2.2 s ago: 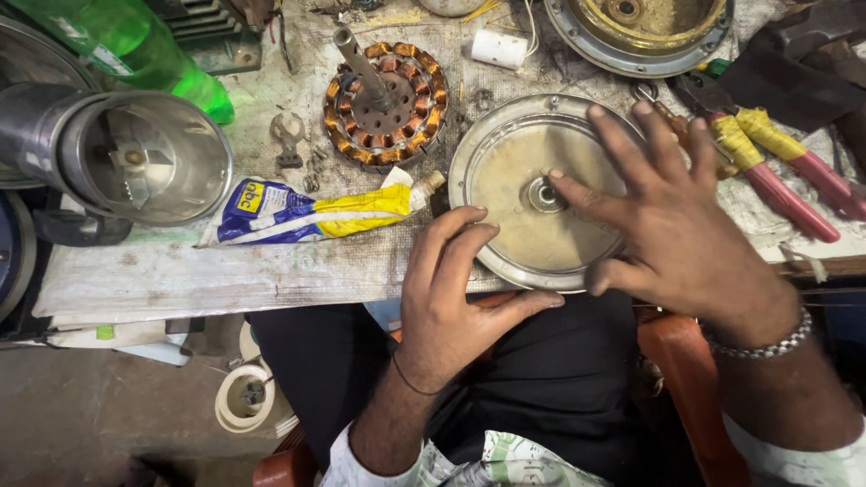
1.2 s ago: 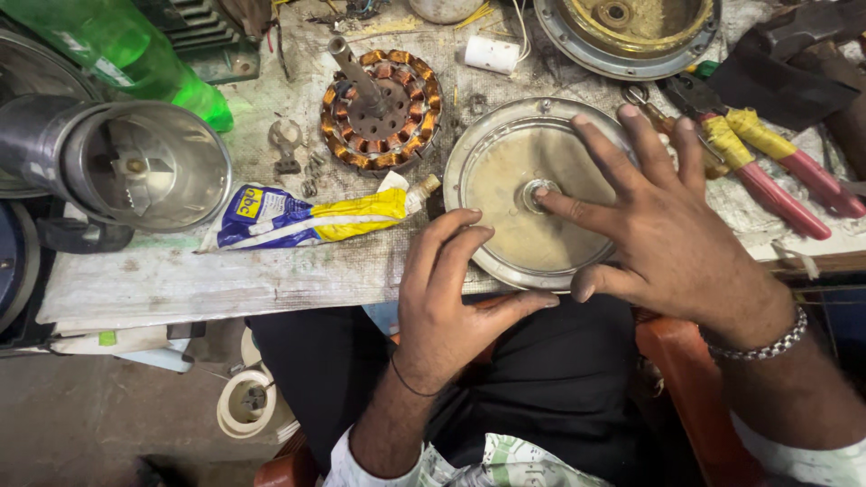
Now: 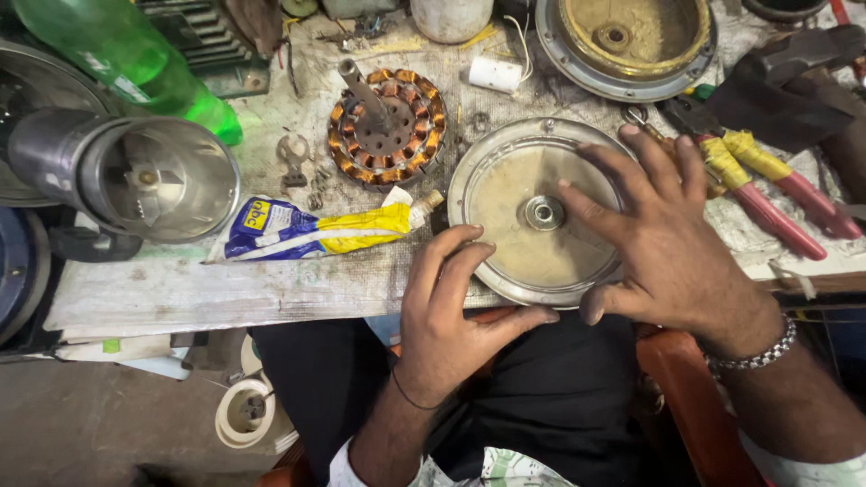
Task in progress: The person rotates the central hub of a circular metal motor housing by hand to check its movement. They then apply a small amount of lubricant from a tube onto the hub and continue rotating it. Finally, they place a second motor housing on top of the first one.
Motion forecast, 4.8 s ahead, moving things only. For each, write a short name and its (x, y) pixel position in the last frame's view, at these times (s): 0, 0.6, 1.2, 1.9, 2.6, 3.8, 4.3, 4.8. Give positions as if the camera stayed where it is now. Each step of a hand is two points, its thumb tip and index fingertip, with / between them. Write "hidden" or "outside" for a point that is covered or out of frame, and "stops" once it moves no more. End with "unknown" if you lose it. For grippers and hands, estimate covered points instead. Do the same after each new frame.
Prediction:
round silver motor housing with steel bearing hub: (545, 212) (549, 211) (558, 197) (554, 197) (556, 197) (583, 22) (597, 31) (607, 42)
round blue-grey motor housing with brownish interior: (622, 35) (622, 35) (622, 35) (622, 35) (622, 35) (819, 38) (853, 52) (761, 104)
left hand: (547, 319)/(490, 250) (537, 316)/(502, 275) (501, 313)/(492, 321) (511, 317)/(502, 324) (509, 295)/(496, 314) (570, 86)/(568, 48) (582, 126)/(587, 61) (575, 232)/(563, 168)
right hand: (584, 316)/(568, 194) (665, 196)/(725, 117) (723, 194)/(762, 145) (551, 323)/(549, 216) (669, 149)/(721, 80) (677, 58)/outside (690, 75)/outside unknown

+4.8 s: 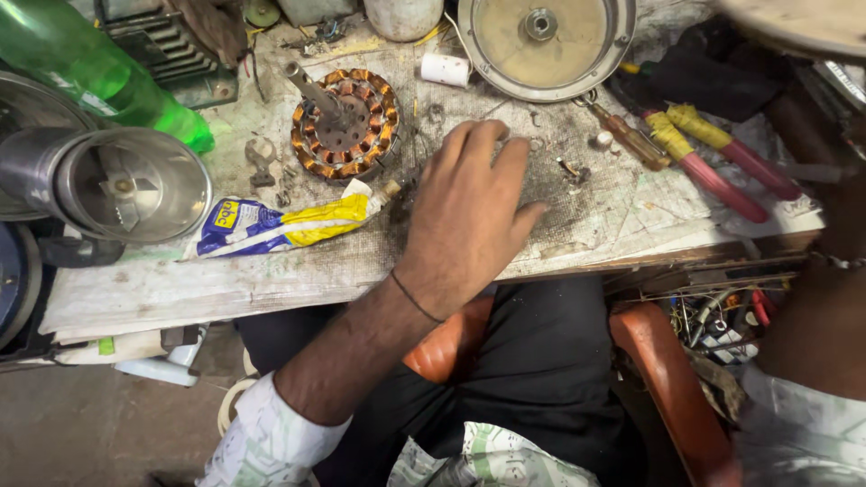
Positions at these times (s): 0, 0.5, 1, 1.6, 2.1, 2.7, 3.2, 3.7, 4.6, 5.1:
round blue-grey motor housing with brownish interior: (690, 79) (588, 140) (501, 214) (503, 215) (500, 214) (509, 182) (510, 183) (500, 184) (495, 202) (495, 202)
yellowish metal rotor ring: hidden (610, 130) (506, 204) (502, 206) (503, 204) (495, 174) (498, 172) (493, 176) (562, 71) (559, 21)
pliers with red handles and yellow tape: (685, 133) (685, 133) (685, 133) (685, 133) (685, 133) (716, 117) (840, 104) (828, 166) (728, 126) (705, 136)
left hand: (540, 214)/(521, 153) (520, 264)/(430, 155) (511, 321)/(481, 253) (524, 320)/(496, 272) (527, 320)/(501, 274) (543, 275)/(514, 230) (550, 265)/(516, 230) (539, 274)/(508, 234) (597, 110)/(568, 120) (576, 74)/(562, 59)

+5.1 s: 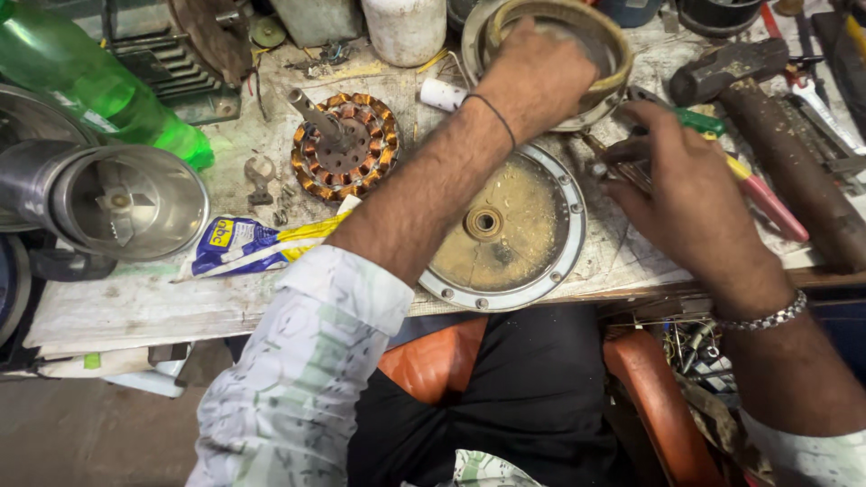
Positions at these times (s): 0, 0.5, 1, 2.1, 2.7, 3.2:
round blue-grey motor housing with brownish interior: (490, 223) (490, 223) (513, 237) (816, 66) (524, 232) (498, 235)
yellowish metal rotor ring: (558, 51) (550, 65) (543, 72) stops
left hand: (574, 102)/(561, 86) (538, 82)/(548, 70) (493, 342)/(505, 275) (379, 256)/(326, 249) (375, 266)/(339, 216) (360, 267)/(338, 211)
right hand: (608, 183)/(632, 108) (564, 219)/(617, 132) (615, 233)/(625, 162) (739, 166)/(786, 115) (604, 318)/(621, 310) (563, 299)/(560, 282)

